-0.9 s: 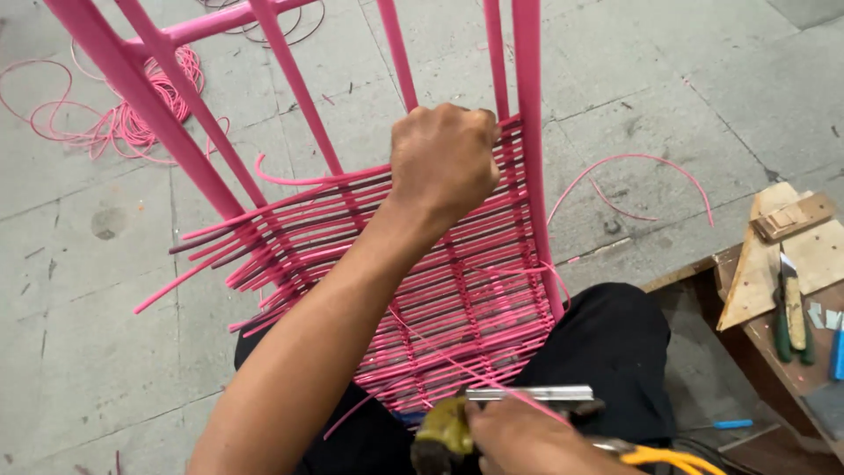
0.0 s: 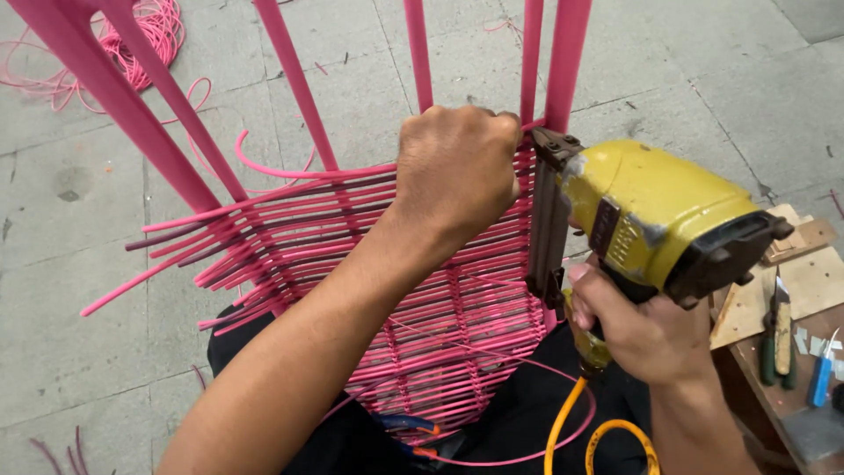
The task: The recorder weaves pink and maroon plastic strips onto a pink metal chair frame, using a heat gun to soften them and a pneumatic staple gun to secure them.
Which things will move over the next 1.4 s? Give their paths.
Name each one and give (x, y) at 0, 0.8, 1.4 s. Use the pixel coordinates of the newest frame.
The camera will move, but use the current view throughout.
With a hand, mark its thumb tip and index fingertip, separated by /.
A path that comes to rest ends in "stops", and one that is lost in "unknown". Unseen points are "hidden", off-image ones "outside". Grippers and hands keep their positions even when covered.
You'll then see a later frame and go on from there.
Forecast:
right hand: (580, 267)/(589, 249) (575, 259)/(578, 230) (575, 260)/(576, 231)

